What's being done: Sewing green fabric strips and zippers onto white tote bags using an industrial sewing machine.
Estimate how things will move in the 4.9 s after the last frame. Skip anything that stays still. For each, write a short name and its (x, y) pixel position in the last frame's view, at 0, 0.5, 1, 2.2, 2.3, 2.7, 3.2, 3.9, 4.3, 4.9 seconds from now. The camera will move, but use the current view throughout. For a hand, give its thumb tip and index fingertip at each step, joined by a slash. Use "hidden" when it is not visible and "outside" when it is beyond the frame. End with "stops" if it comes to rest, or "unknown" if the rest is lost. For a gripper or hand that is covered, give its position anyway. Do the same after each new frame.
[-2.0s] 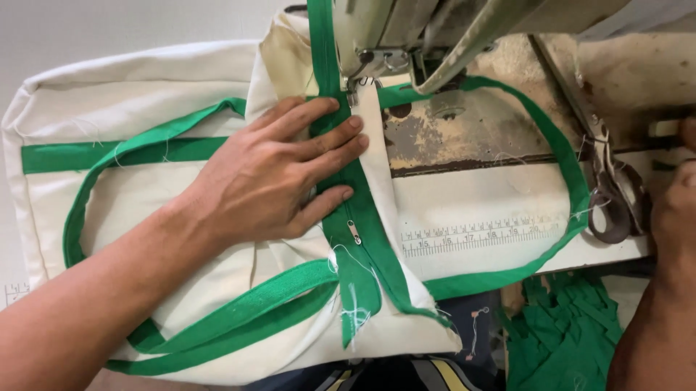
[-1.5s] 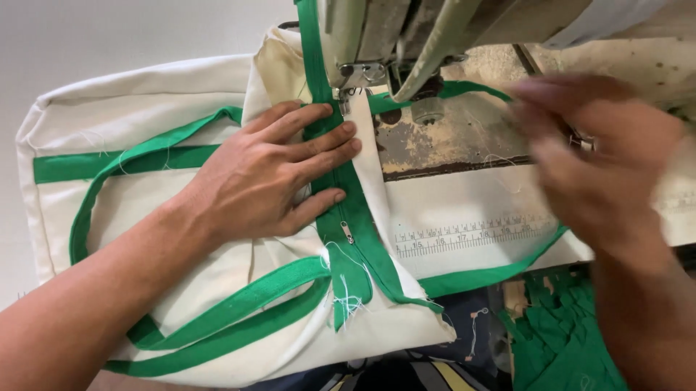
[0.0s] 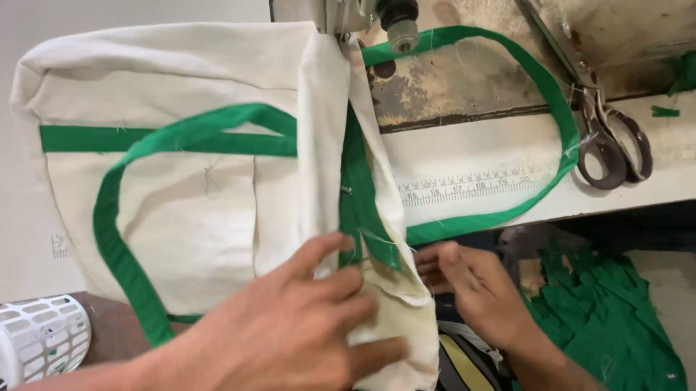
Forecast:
white tote bag with green straps and zipper: (234, 190) (237, 187) (236, 190) (226, 175) (224, 175) (224, 168) (227, 160) (224, 162) (225, 159) (225, 156)
left hand: (369, 372)/(360, 337) (357, 255)/(361, 186) (315, 238)/(354, 189) (363, 199)/(356, 143) (360, 200)/(356, 147) (354, 189)/(346, 145) (348, 175)/(346, 127) (342, 181)/(346, 150) (332, 182)/(342, 170) (334, 188)/(355, 144)
right hand: (440, 248)/(407, 267) (407, 276)/(441, 304) (381, 303)/(388, 306) (402, 294)/(407, 315) (398, 294)/(402, 310) (359, 201)/(352, 126) (363, 201)/(352, 123) (363, 200)/(362, 102) (364, 204)/(353, 115) (365, 203)/(352, 126)

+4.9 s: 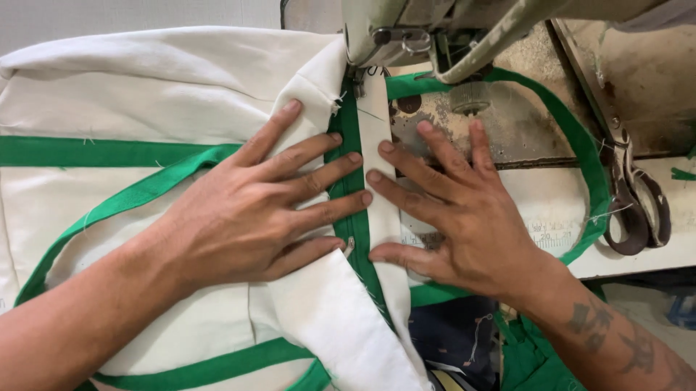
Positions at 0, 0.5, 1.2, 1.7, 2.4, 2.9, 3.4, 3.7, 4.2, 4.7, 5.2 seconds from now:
white tote bag with green straps and zipper: (212, 201) (221, 154) (196, 164) (208, 197) (211, 195) (202, 199) (202, 198) (205, 191) (205, 186) (194, 190) (195, 179)
left hand: (343, 248)/(370, 195) (310, 187)/(363, 145) (354, 338)/(365, 316) outside/(435, 365) (354, 284)/(385, 227) (335, 278)/(373, 231) (328, 289)/(376, 241) (337, 259)/(379, 220) (337, 267)/(376, 216) (328, 236)/(316, 206) (366, 231)/(359, 173)
right hand: (372, 257)/(367, 173) (373, 207)/(366, 123) (371, 166)/(369, 91) (414, 318)/(409, 297) (407, 293)/(434, 320) (405, 318)/(423, 303) (387, 318)/(394, 321) (388, 311)/(398, 327) (379, 249)/(388, 199) (369, 261)/(369, 190) (372, 261)/(371, 191)

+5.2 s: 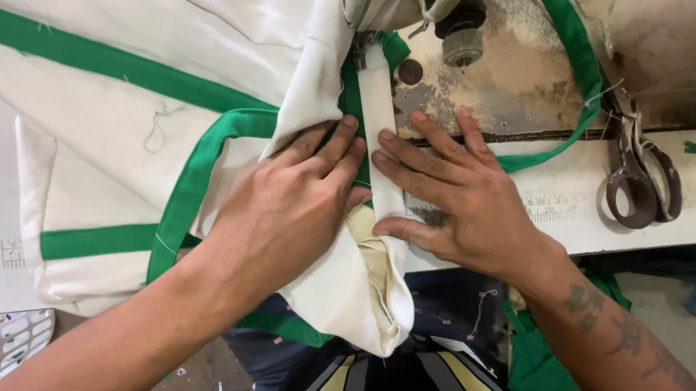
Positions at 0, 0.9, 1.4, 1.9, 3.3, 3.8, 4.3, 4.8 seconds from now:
white tote bag with green straps and zipper: (201, 141) (196, 90) (190, 55) (186, 45) (185, 46) (189, 53) (187, 55) (187, 58)
left hand: (367, 196)/(361, 139) (360, 160)/(362, 101) (349, 123)/(335, 96) (348, 155)/(347, 144) (321, 149)/(363, 110) (333, 151)/(362, 109) (324, 161)/(356, 137) (335, 188)/(359, 152)
right hand: (374, 229)/(373, 156) (373, 192)/(364, 119) (371, 148)/(360, 79) (364, 149)/(393, 29) (370, 187)/(388, 180) (355, 202)/(362, 119) (356, 203)/(364, 120) (354, 196)/(363, 111)

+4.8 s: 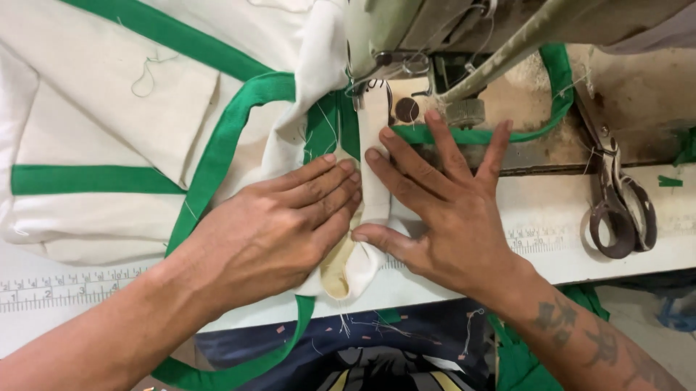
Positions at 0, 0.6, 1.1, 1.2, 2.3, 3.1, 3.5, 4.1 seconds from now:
white tote bag with green straps and zipper: (190, 109) (190, 108) (194, 87) (191, 81) (180, 54) (101, 184) (130, 228) (176, 233)
left hand: (336, 232)/(360, 197) (329, 212)/(358, 164) (335, 200)/(363, 155) (336, 198)/(363, 149) (325, 154)/(359, 121) outside/(126, 349) outside (320, 161)/(282, 148)
right hand: (353, 238)/(365, 159) (348, 239)/(363, 164) (352, 223)/(362, 149) (354, 218)/(363, 144) (683, 161)/(695, 147) (398, 367)/(381, 347) outside/(375, 372) outside/(352, 366)

